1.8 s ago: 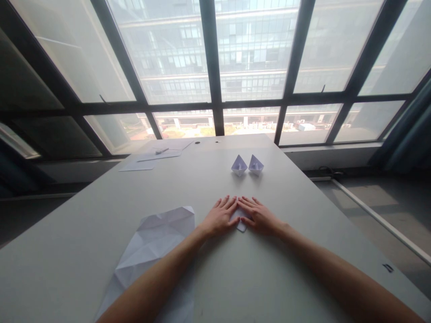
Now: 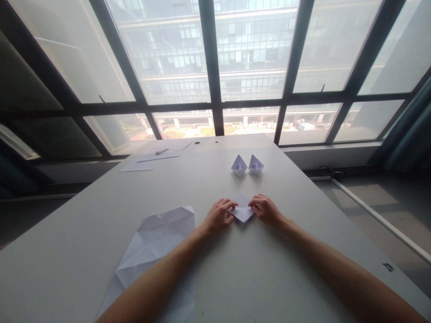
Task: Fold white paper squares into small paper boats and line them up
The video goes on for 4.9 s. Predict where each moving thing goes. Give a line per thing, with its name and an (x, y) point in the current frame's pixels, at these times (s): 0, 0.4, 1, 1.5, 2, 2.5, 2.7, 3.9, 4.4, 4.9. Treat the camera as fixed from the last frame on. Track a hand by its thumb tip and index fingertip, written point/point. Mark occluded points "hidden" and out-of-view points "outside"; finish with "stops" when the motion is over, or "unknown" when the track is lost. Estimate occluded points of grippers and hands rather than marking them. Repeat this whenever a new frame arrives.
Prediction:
white paper folded into a small boat: (242, 209) (242, 209) (241, 208) (242, 211) (242, 212) (244, 213) (240, 212) (242, 219) (243, 206) (247, 211)
left hand: (231, 215)/(240, 208) (230, 217)/(240, 204) (230, 213)/(239, 205) (228, 205)/(235, 200) (231, 209)/(237, 208) (236, 211)/(240, 209) (233, 210)/(241, 201) (240, 221)/(247, 212) (237, 214)/(242, 211) (239, 213)/(245, 212)
right hand: (256, 207)/(248, 208) (255, 208)/(248, 208) (251, 209)/(246, 208) (252, 203)/(248, 195) (252, 206)/(247, 207) (250, 206)/(247, 207) (247, 212)/(243, 207) (246, 213)/(238, 207) (251, 215)/(246, 216) (254, 206)/(254, 205)

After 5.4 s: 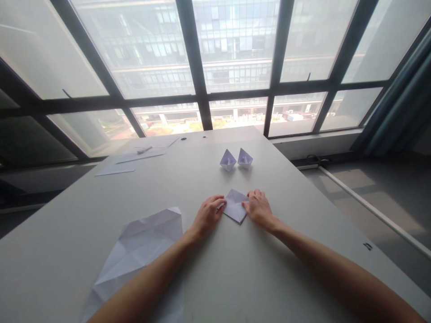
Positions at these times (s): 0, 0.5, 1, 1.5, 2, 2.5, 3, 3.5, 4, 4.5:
white paper folded into a small boat: (236, 205) (233, 205) (234, 205) (233, 202) (234, 204) (232, 201) stops
left hand: (225, 206)/(229, 203) (223, 204)/(225, 200) (236, 219)/(234, 200) (225, 205)/(216, 195) (226, 209)/(226, 203) (223, 205)/(222, 202) (223, 200)/(222, 190) (217, 207)/(227, 205) (233, 213)/(233, 197) (230, 210)/(228, 197)
right hand: (245, 202)/(248, 199) (243, 200)/(240, 197) (240, 201)/(240, 201) (243, 200)/(243, 196) (240, 204)/(246, 199) (237, 199)/(239, 197) (237, 198)/(236, 190) (243, 205)/(235, 204) (229, 213)/(231, 198) (238, 207)/(241, 193)

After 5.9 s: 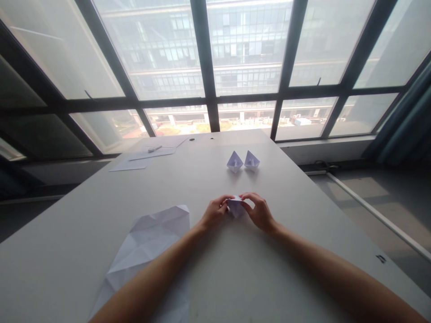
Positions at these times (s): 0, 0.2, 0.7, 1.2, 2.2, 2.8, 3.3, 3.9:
white paper folded into a small boat: (235, 206) (232, 204) (237, 206) (237, 215) (235, 204) (233, 193) (235, 204) (240, 208)
left hand: (228, 201)/(235, 197) (229, 198)/(232, 203) (236, 207)/(234, 199) (238, 208)/(238, 204) (228, 196)/(226, 197) (214, 189)/(212, 190) (225, 195)/(221, 191) (236, 203)/(239, 202)
right hand: (243, 203)/(240, 201) (243, 213)/(236, 213) (241, 202)/(239, 193) (238, 207)/(237, 206) (243, 197)/(244, 200) (251, 190)/(253, 189) (237, 204)/(242, 207) (240, 199)/(245, 206)

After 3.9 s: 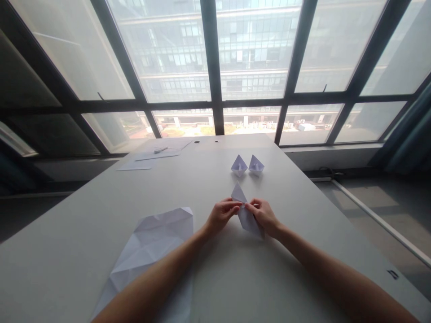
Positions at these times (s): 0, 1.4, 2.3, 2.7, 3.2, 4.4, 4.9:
left hand: (241, 208)/(244, 206) (240, 209)/(243, 202) (241, 208)/(243, 205) (244, 216)/(245, 198) (243, 215)/(244, 196) (243, 209)/(238, 209) (234, 209)/(233, 199)
right hand: (245, 204)/(249, 211) (243, 208)/(245, 214) (242, 209)/(244, 216) (243, 207)/(244, 214) (243, 208)/(243, 210) (243, 206)/(242, 206) (248, 209)/(246, 206)

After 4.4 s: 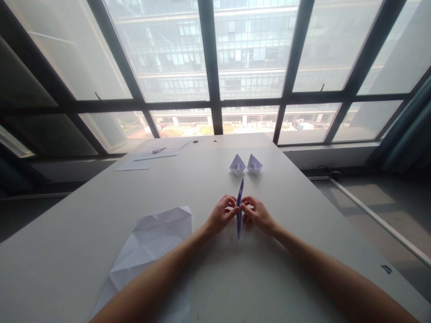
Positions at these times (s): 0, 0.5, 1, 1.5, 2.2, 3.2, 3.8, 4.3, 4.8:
white paper folded into a small boat: (240, 208) (239, 208) (239, 210) (238, 212) (240, 210) (242, 207) (272, 164) stops
left hand: (240, 207)/(236, 208) (231, 208)/(230, 197) (237, 206)/(234, 197) (237, 207)/(236, 199) (226, 200)/(228, 196) (221, 197)/(222, 192) (221, 196)/(222, 192) (221, 198)/(221, 192) (225, 196)/(228, 194)
right hand: (240, 204)/(240, 204) (245, 208)/(243, 205) (249, 206)/(253, 208) (246, 208)/(251, 208) (251, 202)/(251, 197) (245, 205)/(246, 208) (274, 162)/(275, 164) (272, 162)/(275, 164) (280, 159)/(281, 164)

